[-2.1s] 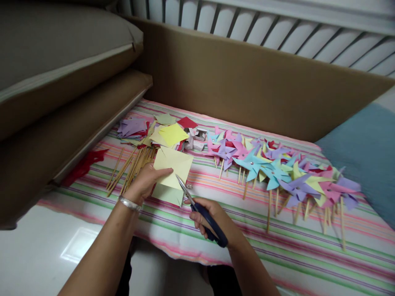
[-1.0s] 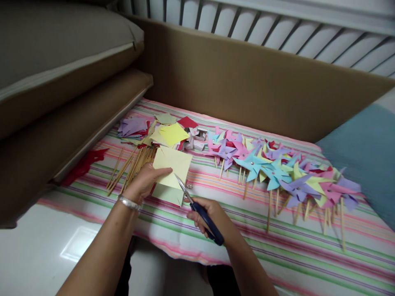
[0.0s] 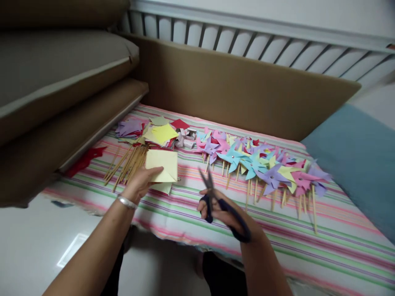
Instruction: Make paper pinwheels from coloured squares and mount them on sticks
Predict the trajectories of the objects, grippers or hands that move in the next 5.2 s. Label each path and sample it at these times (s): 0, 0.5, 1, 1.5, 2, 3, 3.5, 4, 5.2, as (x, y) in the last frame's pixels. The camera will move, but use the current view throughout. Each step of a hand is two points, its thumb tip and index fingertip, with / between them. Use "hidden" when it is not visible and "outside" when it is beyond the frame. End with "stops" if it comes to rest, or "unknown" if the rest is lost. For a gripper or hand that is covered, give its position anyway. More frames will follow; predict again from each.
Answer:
navy-handled scissors: (216, 199) (238, 194) (229, 203) (223, 203) (226, 199) (205, 226) (209, 229) (209, 207) (275, 193)
pale yellow paper square: (162, 166) (251, 223) stops
pale green paper square: (161, 187) (161, 187) (166, 179) (168, 179) (160, 161) (164, 190) (177, 195) (177, 189) (227, 198)
left hand: (167, 169)/(166, 165) (185, 188)/(183, 175) (159, 191)/(166, 179) (161, 186)/(161, 180) (156, 166)/(155, 166) (155, 187)/(154, 182) (166, 192)/(164, 185) (169, 192)/(164, 178) (211, 195)/(207, 191)
right hand: (212, 211)/(203, 195) (242, 205)/(220, 185) (228, 214)/(211, 195) (221, 212)/(207, 195) (223, 209)/(210, 192) (206, 235)/(192, 226) (207, 238)/(198, 235) (202, 212)/(197, 198) (265, 189)/(268, 184)

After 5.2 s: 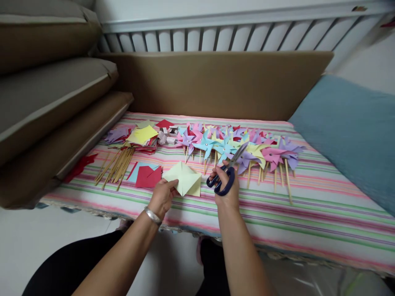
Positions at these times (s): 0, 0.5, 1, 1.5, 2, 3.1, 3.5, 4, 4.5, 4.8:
navy-handled scissors: (228, 169) (216, 168) (192, 172) (187, 173) (183, 174) (180, 174) (176, 176) (174, 176) (170, 179) (174, 176)
red paper square: (149, 177) (149, 177) (149, 177) (146, 175) (134, 161) (153, 177) (158, 183) (153, 182) (146, 184) (146, 201)
left hand: (180, 180)/(178, 177) (176, 193)/(173, 184) (146, 188)/(153, 178) (147, 180)/(152, 179) (130, 160)/(130, 161) (160, 177)/(159, 173) (163, 183)/(163, 177) (161, 181)/(161, 176) (158, 184)/(159, 181) (151, 195)/(152, 194)
right hand: (218, 166)/(225, 163) (205, 169)/(211, 163) (182, 175)/(188, 166) (177, 177)/(182, 168) (173, 178)/(178, 169) (169, 179)/(175, 169) (166, 184)/(169, 170) (162, 184)/(168, 169) (156, 188)/(163, 171) (163, 187)/(167, 170)

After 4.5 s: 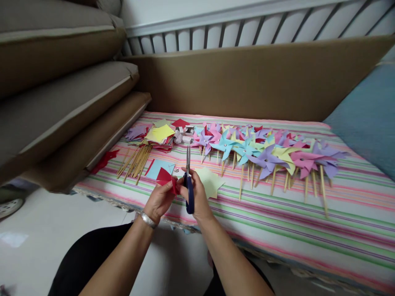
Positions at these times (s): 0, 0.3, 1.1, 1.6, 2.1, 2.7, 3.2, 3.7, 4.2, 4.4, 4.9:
navy-handled scissors: (188, 178) (193, 175) (194, 183) (185, 190) (191, 182) (193, 180) (192, 181) (183, 191) (189, 181) (191, 181) (186, 183)
red paper square: (169, 180) (171, 197) (173, 202) (174, 207) (175, 207) (176, 207) (174, 210) (168, 186) (169, 183) (172, 182) (170, 186)
left hand: (176, 181)/(177, 179) (171, 191)/(172, 191) (174, 199)/(177, 199) (176, 201)/(180, 202) (175, 200)/(179, 201) (176, 204)/(179, 204) (173, 201)/(179, 200) (171, 186)/(168, 183) (174, 189)/(173, 181) (178, 193)/(178, 181) (177, 196)/(176, 184)
right hand: (175, 185)/(182, 169) (182, 185)/(185, 169) (191, 189)/(191, 168) (184, 192)/(179, 175) (181, 194)/(180, 174) (184, 189)/(184, 171) (184, 188)/(182, 174) (176, 200)/(175, 191) (177, 188)/(182, 175) (179, 187)/(185, 174) (176, 191)/(180, 176)

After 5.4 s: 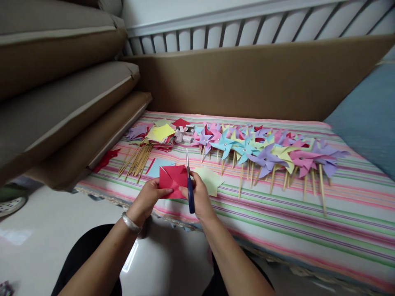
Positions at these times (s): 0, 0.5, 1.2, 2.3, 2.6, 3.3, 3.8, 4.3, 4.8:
navy-handled scissors: (189, 181) (189, 180) (176, 203) (175, 206) (175, 206) (183, 202) (185, 190) (196, 181) (196, 181)
red paper square: (173, 182) (173, 181) (147, 179) (147, 179) (148, 179) (144, 179) (176, 210) (179, 192) (179, 191)
left hand: (176, 190)/(175, 183) (178, 182)/(177, 178) (152, 179)/(151, 177) (150, 180)/(149, 178) (151, 180)/(150, 178) (147, 179)/(146, 177) (176, 211)/(177, 209) (178, 195)/(180, 194) (180, 198)/(180, 193)
right hand: (181, 188)/(183, 173) (180, 188)/(183, 173) (168, 209)/(166, 204) (165, 214)/(165, 208) (165, 215)/(165, 208) (179, 211)/(173, 200) (181, 202)/(179, 184) (187, 188)/(190, 175) (188, 188)/(190, 175)

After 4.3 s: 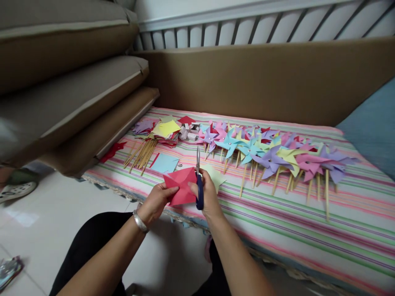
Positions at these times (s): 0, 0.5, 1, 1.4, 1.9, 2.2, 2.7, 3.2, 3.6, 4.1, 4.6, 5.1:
navy-handled scissors: (199, 176) (198, 176) (243, 168) (242, 169) (239, 169) (241, 169) (241, 169) (240, 169) (239, 169) (238, 169) (237, 169) (225, 169)
red paper square: (181, 186) (181, 184) (198, 169) (208, 176) (207, 177) (206, 177) (207, 178) (210, 177) (209, 178) (207, 177) (206, 177) (204, 173)
left hand: (180, 188)/(182, 188) (182, 191)/(182, 187) (199, 173)/(198, 170) (208, 178)/(206, 175) (207, 180)/(208, 181) (202, 193)/(201, 198) (201, 189)/(205, 188) (207, 187)/(209, 189) (205, 193)/(209, 189) (207, 190)/(207, 191) (209, 187)/(209, 190) (168, 172)/(168, 166)
right hand: (189, 183)/(193, 170) (190, 182)/(193, 170) (231, 167)/(238, 162) (231, 168)/(238, 163) (228, 169)/(235, 163) (230, 168)/(236, 164) (230, 168)/(236, 164) (228, 169)/(234, 163) (227, 169)/(233, 163) (226, 169)/(233, 163) (225, 169)/(232, 163) (215, 173)/(219, 162)

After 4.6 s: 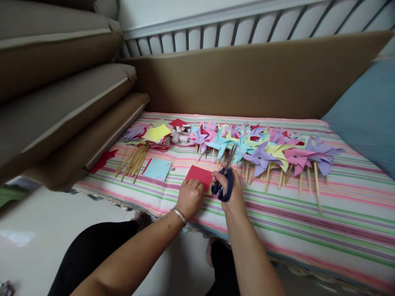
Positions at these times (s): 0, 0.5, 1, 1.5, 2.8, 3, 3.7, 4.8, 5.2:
navy-handled scissors: (227, 169) (214, 171) (197, 172) (176, 185) (179, 156) stops
light blue paper square: (157, 169) (158, 169) (159, 168) (159, 165) (155, 155) (162, 156) (172, 160) (168, 163) (169, 161)
left hand: (202, 190)/(202, 192) (160, 177)/(160, 171) (155, 179)/(156, 172) (152, 171)/(156, 170) (152, 154)/(154, 158) (160, 158)/(161, 160) (169, 157)/(170, 157) stops
right hand: (215, 171)/(221, 163) (204, 176)/(209, 164) (188, 177)/(192, 167) (168, 177)/(170, 182) (167, 152)/(170, 151) (166, 157)/(169, 154) (173, 159)/(175, 157) (170, 163)/(171, 162) (173, 159)/(174, 158)

